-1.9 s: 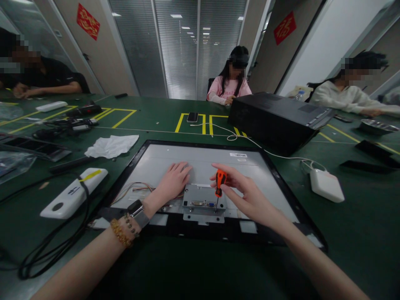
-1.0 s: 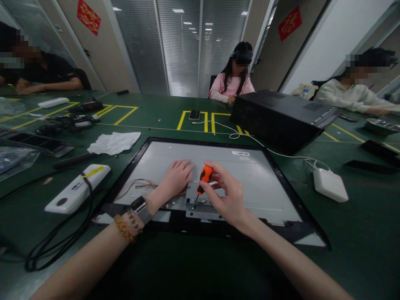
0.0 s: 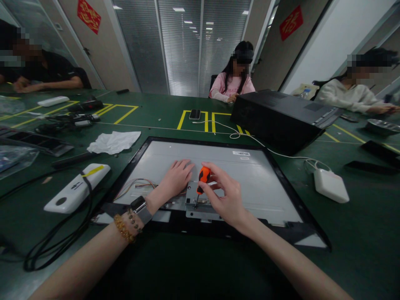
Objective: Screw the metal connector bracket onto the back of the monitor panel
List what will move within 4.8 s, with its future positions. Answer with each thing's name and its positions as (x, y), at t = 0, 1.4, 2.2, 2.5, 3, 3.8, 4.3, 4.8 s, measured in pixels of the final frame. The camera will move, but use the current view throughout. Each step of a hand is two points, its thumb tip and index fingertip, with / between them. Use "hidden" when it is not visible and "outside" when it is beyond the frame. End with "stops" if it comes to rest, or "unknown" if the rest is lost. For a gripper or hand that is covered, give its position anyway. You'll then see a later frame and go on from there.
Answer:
orange and black screwdriver: (201, 185) (200, 197) (202, 194) (200, 192) (203, 187) (201, 194) (200, 190) (202, 186)
right hand: (201, 184)/(199, 164) (204, 196)/(188, 186) (200, 191)/(193, 178) (202, 188)/(189, 179) (205, 181)/(194, 171) (202, 189)/(192, 179) (210, 181)/(189, 175) (210, 181)/(192, 168)

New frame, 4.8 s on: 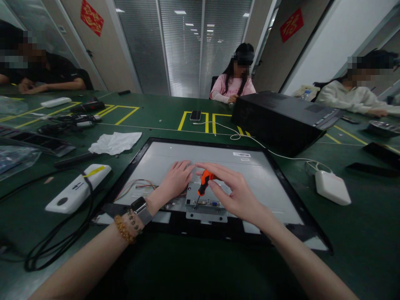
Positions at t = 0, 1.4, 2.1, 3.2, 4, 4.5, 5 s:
orange and black screwdriver: (202, 187) (201, 192) (210, 199) (209, 194) (206, 189) (203, 191) (203, 192)
right hand: (210, 182)/(193, 169) (212, 190)/(191, 174) (204, 188)/(215, 192) (207, 184)/(210, 188) (207, 183)/(204, 178) (205, 182)/(195, 179) (205, 185)/(195, 181)

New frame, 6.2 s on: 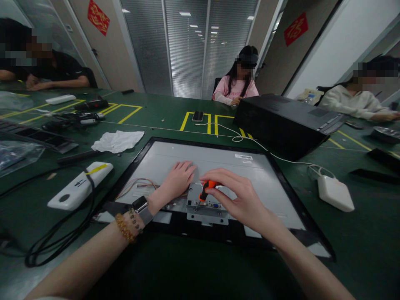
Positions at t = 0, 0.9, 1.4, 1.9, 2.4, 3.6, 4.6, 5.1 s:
orange and black screwdriver: (205, 193) (201, 197) (202, 196) (202, 197) (208, 196) (214, 198) (216, 201) (241, 195)
right hand: (208, 191)/(197, 182) (208, 196)/(188, 184) (204, 196)/(192, 184) (207, 190)/(192, 186) (218, 195)/(200, 184) (221, 200)/(219, 197) (223, 206)/(216, 198) (238, 190)/(238, 193)

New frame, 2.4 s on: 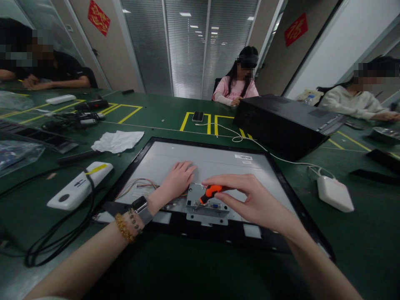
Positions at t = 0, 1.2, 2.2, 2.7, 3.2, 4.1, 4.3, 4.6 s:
orange and black screwdriver: (207, 197) (214, 199) (216, 201) (240, 196) (238, 193) stops
right hand: (217, 195)/(199, 185) (221, 200)/(218, 197) (222, 206)/(216, 199) (237, 191)/(237, 193) (236, 190)/(237, 193) (235, 189)/(236, 191) (234, 188)/(235, 189) (234, 186)/(235, 187)

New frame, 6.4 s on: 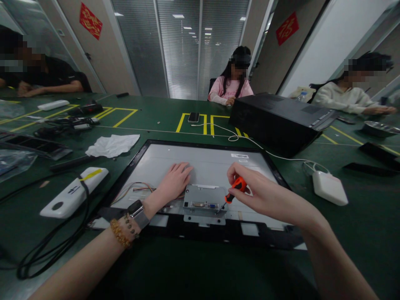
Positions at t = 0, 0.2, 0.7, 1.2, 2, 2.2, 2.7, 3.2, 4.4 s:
right hand: (231, 189)/(231, 187) (232, 187)/(228, 184) (247, 189)/(228, 178) (225, 189)/(232, 192) (226, 187)/(226, 189) (231, 185)/(223, 180) (227, 182)/(217, 181) (226, 187)/(220, 188) (241, 196)/(236, 192)

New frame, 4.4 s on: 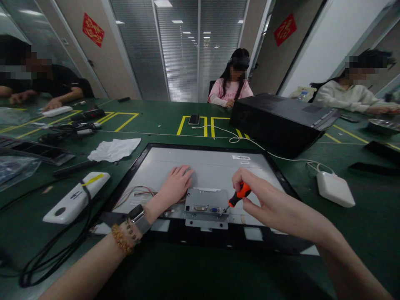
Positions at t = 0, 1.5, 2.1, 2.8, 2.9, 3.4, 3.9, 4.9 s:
orange and black screwdriver: (237, 197) (236, 196) (235, 197) (233, 196) (232, 195) (226, 191) (211, 194) (209, 199)
right hand: (243, 200)/(238, 196) (237, 189)/(236, 191) (238, 195)/(233, 196) (238, 198)/(233, 195) (234, 196)/(228, 192) (227, 188)/(223, 184) (214, 194)/(210, 191) (212, 193)/(204, 190)

